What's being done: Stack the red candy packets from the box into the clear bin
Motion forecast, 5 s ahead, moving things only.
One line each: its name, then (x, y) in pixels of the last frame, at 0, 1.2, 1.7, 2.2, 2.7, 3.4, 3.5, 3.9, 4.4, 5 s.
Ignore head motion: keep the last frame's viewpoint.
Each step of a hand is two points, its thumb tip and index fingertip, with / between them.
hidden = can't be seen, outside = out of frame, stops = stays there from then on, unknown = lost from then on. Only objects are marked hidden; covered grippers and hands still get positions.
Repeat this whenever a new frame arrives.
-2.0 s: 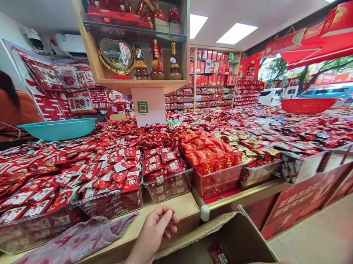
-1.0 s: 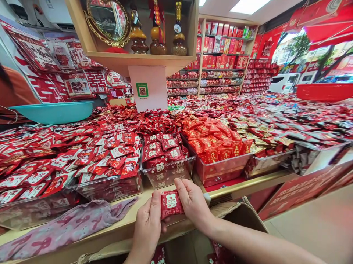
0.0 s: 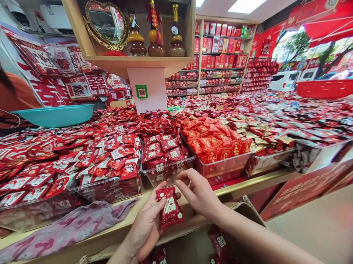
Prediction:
dark red candy packet with white lettering: (169, 206) (176, 196) (178, 194) (179, 190) (174, 198) stops
left hand: (167, 195)/(163, 180) (178, 198)/(176, 183) (180, 195)/(179, 186) (175, 191)/(176, 187) (177, 192)/(177, 186) (171, 191)/(168, 187) (170, 191)/(167, 187) (169, 192)/(166, 188) (169, 192)/(167, 184) (169, 192)/(167, 185)
right hand: (176, 186)/(176, 185) (178, 195)/(175, 191) (179, 197)/(176, 187) (182, 191)/(179, 183) (178, 204)/(177, 191) (177, 164)/(176, 165) (169, 152)/(169, 152) (159, 153)/(161, 151) (180, 133)/(176, 130) (181, 145)/(178, 145)

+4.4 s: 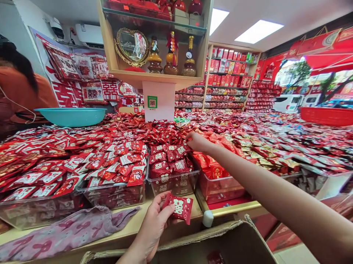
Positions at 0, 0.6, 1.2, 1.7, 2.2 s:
dark red candy packet with white lettering: (179, 208) (178, 208) (178, 209) (175, 202) (172, 196)
left hand: (175, 203)/(173, 195) (175, 203)/(173, 196) (176, 203)/(173, 196) (171, 200)/(170, 194) (164, 196)/(163, 189)
right hand: (188, 146)/(185, 142) (188, 157)/(185, 156) (185, 168)/(182, 166) (180, 165)/(181, 165) (177, 193)/(181, 187)

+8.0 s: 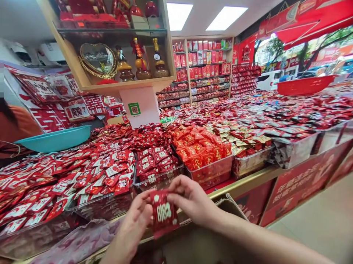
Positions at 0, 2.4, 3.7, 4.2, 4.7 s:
dark red candy packet with white lettering: (164, 213) (152, 230) (165, 150) hidden hidden
left hand: (146, 209)/(149, 198) (150, 213)/(156, 213) (150, 213)/(153, 210) (153, 215)/(156, 214) (154, 215)/(157, 214)
right hand: (168, 205)/(170, 201) (161, 145)/(161, 144) (169, 146)/(167, 146) (168, 154)/(166, 154) (170, 157)/(168, 154)

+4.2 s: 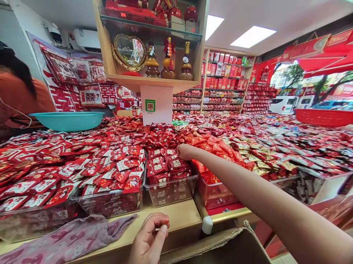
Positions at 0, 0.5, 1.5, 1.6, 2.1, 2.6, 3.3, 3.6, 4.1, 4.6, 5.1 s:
left hand: (167, 225)/(169, 223) (168, 225)/(170, 223) (169, 227)/(171, 225) (169, 227)/(171, 225) (169, 228)/(174, 226) (170, 218)/(174, 213) (171, 183)/(169, 171) (171, 183)/(168, 171) (177, 181)/(176, 170) (167, 176)/(167, 168) (159, 172)/(167, 172)
right hand: (183, 157)/(180, 157) (184, 161)/(181, 157) (179, 166)/(179, 164) (180, 171)/(179, 168) (179, 159)/(181, 158) (181, 161)/(181, 162) (181, 154)/(179, 155) (188, 158)/(184, 155) (182, 164)/(181, 162) (180, 167)/(179, 165) (172, 169)/(168, 169)

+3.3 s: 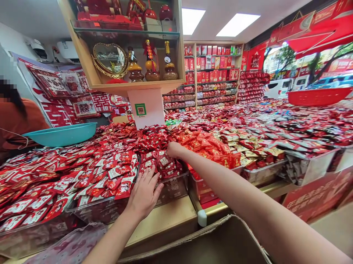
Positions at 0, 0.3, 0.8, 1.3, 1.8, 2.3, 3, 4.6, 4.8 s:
left hand: (162, 185)/(160, 174) (162, 185)/(159, 173) (166, 182)/(166, 171) (157, 179)/(158, 171) (150, 176)/(158, 175) (149, 178)/(154, 181) (149, 180)/(150, 185) (154, 177)/(157, 181) (153, 175)/(156, 180)
right hand: (171, 155)/(170, 156) (177, 158)/(174, 156) (171, 165)/(171, 163) (169, 168)/(170, 166) (162, 171)/(158, 172) (164, 176)/(161, 176) (170, 169)/(161, 165) (166, 175)/(164, 167) (166, 170)/(166, 164)

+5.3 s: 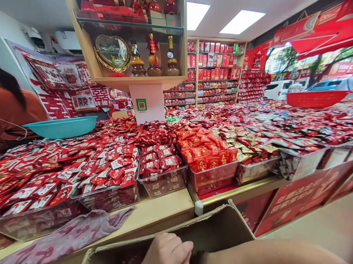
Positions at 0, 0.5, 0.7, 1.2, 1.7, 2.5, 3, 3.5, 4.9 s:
dark red candy packet with white lettering: hidden hidden (161, 250) (164, 209) (163, 212) (165, 215) (179, 155) (178, 157) hidden

